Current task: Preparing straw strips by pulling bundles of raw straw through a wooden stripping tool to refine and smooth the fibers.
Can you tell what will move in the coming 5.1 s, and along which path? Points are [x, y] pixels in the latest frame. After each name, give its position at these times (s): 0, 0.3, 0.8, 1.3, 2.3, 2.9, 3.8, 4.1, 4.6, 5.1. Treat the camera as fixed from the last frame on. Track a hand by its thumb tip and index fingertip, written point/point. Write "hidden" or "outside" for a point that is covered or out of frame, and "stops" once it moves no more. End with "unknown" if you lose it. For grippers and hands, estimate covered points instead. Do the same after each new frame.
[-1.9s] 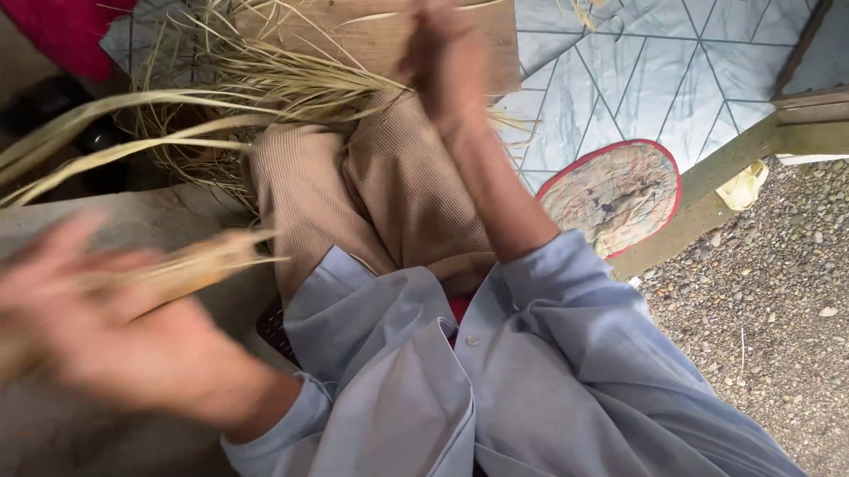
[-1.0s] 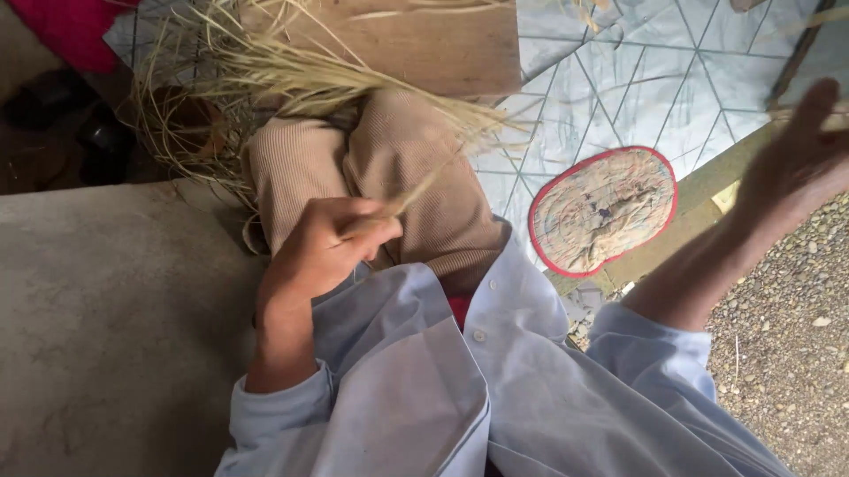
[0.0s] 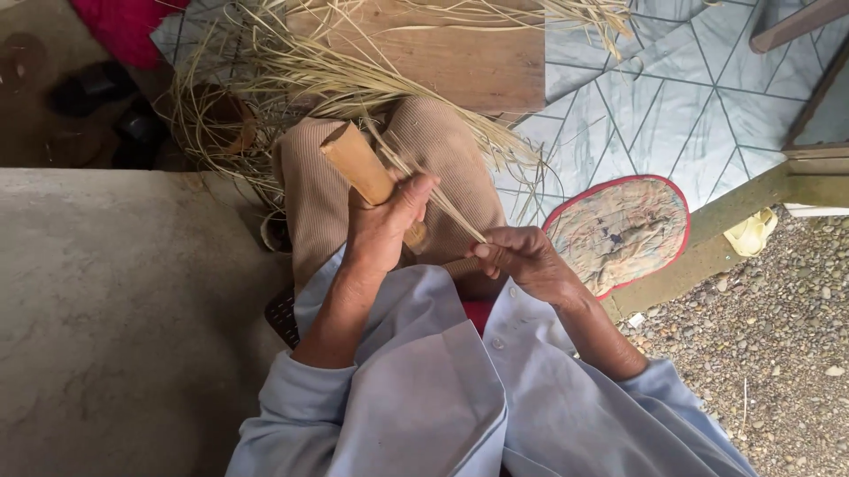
flat bamboo stripping tool: [375, 186] [397, 184] [390, 185] [356, 177] [341, 162] [338, 165] [337, 167] [318, 169] [316, 171] [345, 162]
small bunch of straw strips: [431, 192] [424, 171] [430, 162] [422, 177] [422, 201] [435, 196] [444, 187] [437, 188] [437, 206] [437, 178]
left hand: [430, 175]/[433, 190] [456, 193]/[446, 203] [443, 175]/[444, 181] [404, 157]/[402, 148] [386, 150]/[389, 134] [373, 148]/[374, 150] [376, 151]/[369, 154] [354, 146]/[352, 141] [354, 149]/[351, 151] [399, 158]/[384, 129]
right hand: [476, 251]/[470, 258] [463, 228]/[455, 228] [462, 209]/[456, 217] [464, 215]/[455, 217] [466, 228]/[464, 236] [495, 203]/[486, 199] [498, 178]/[488, 180] [487, 192]/[484, 184] [504, 175]/[490, 173] [470, 192]/[465, 192]

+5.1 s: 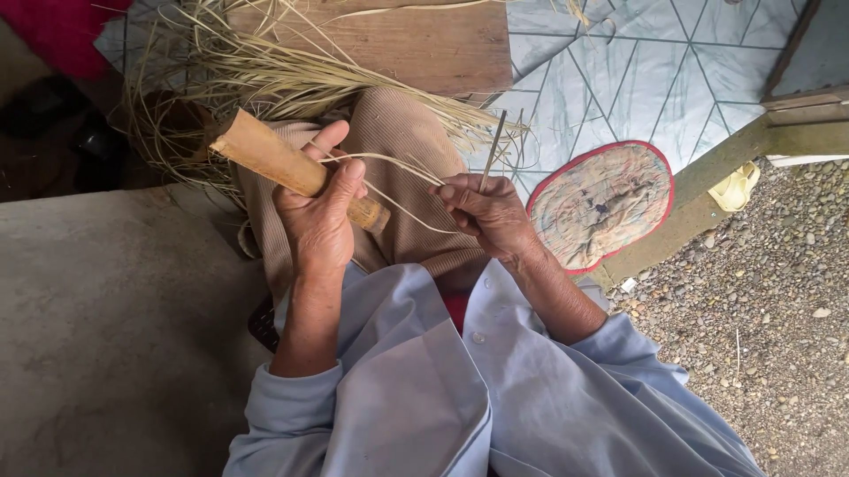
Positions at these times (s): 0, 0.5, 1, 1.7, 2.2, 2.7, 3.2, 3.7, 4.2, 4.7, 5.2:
flat bamboo stripping tool: [304, 174] [298, 187] [275, 185] [257, 177] [339, 177] [323, 173] [314, 179] [347, 182] [332, 180] [215, 150] [434, 178]
small bunch of straw strips: [405, 179] [402, 193] [400, 192] [391, 191] [406, 218] [395, 206] [397, 212] [410, 217] [401, 217] [397, 178] [441, 193]
left hand: [360, 163]/[341, 134] [339, 168]/[347, 169] [308, 165]/[322, 174] [283, 149]/[295, 153] [389, 163]/[382, 167] [374, 157]/[372, 150] [370, 165]/[365, 149] [394, 172]/[387, 176] [378, 162]/[355, 158] [253, 131]/[237, 111] [462, 167]/[436, 179]
right hand: [441, 190]/[437, 189] [455, 173]/[449, 173] [454, 157]/[448, 164] [448, 197]/[430, 183] [416, 185]/[411, 217] [391, 206]/[416, 238] [397, 220]/[415, 256] [400, 194]/[402, 212] [379, 193]/[362, 201] [430, 204]/[428, 218] [441, 194]/[448, 209]

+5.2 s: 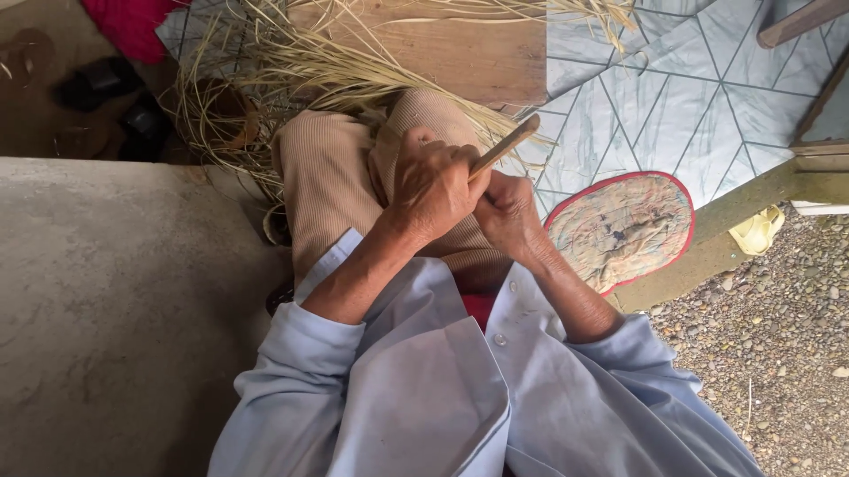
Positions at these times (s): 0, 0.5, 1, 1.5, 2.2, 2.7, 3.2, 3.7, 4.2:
flat bamboo stripping tool: [467, 172] [435, 88] [293, 23] [335, 182] [408, 87] [352, 45] [498, 150] [437, 76] [467, 214]
small bunch of straw strips: [471, 188] [455, 170] [456, 190] [447, 153] [459, 172] [464, 179] [484, 193] [480, 177] [485, 182]
left hand: [495, 163]/[468, 173] [453, 70]/[437, 98] outside/[296, 43] [387, 163]/[373, 167] [432, 75]/[423, 115] outside/[382, 45] [511, 150]/[489, 157] [458, 55]/[442, 80] [498, 202]/[502, 207]
right hand: [470, 191]/[475, 206] [469, 203]/[477, 226] [519, 224]/[508, 244] [490, 193]/[475, 201] [476, 211]/[482, 234] [494, 213]/[489, 223] [490, 192]/[486, 211] [511, 220]/[501, 231] [510, 208]/[511, 211]

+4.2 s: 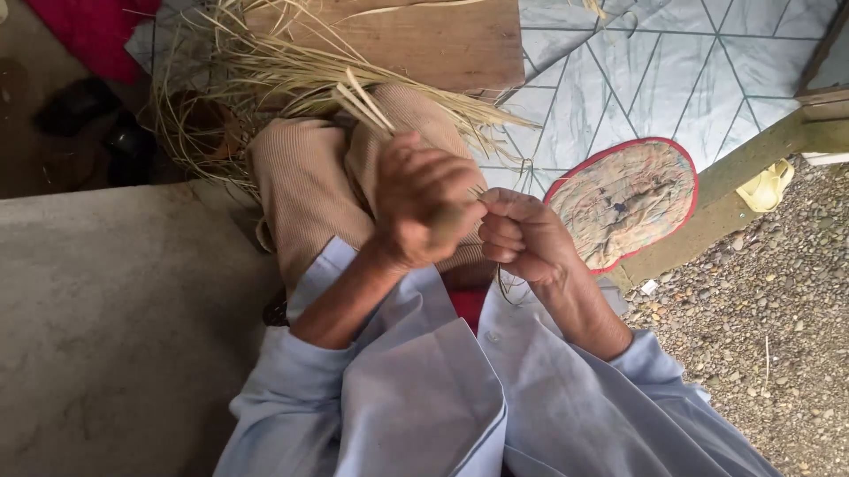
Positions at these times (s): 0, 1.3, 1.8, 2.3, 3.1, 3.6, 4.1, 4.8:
flat bamboo stripping tool: [438, 223] [487, 179] [385, 85] [453, 201] [73, 124] [282, 157] [322, 160] [363, 170]
small bunch of straw strips: [458, 183] [470, 201] [447, 180] [452, 224] [206, 20] [358, 168] [378, 177] [406, 166]
left hand: [468, 208]/[474, 211] [502, 183]/[468, 197] [400, 74]/[385, 97] [465, 211]/[455, 207] [191, 68]/[220, 75] [344, 134]/[344, 143] [371, 140]/[359, 146] [429, 176]/[415, 171]
right hand: [490, 205]/[491, 207] [467, 206]/[495, 230] [479, 222]/[478, 234] [466, 230]/[475, 240] [674, 108]/[683, 87] [446, 153]/[431, 142] [364, 202]/[360, 168] [431, 189]/[425, 205]

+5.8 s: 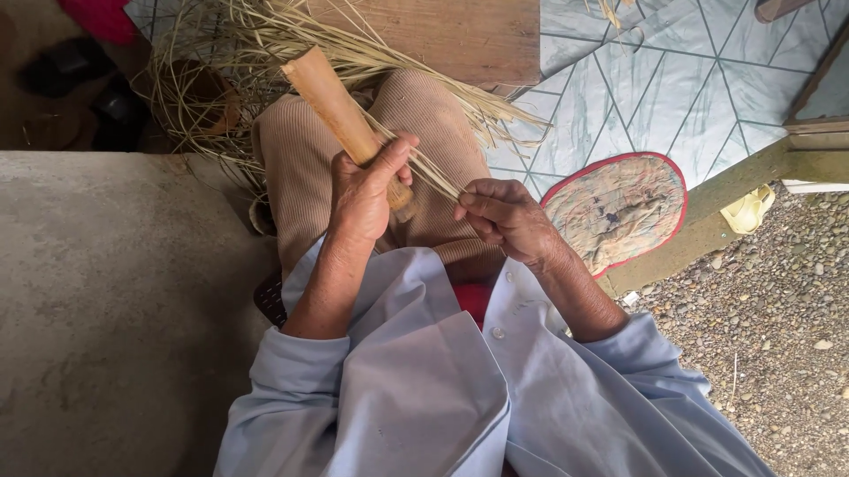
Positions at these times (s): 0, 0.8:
flat bamboo stripping tool: [353, 135] [379, 149]
small bunch of straw strips: [419, 164] [441, 190]
left hand: [410, 140]/[412, 138] [435, 162]/[431, 158]
right hand: [464, 199]/[457, 214] [447, 167]/[443, 180]

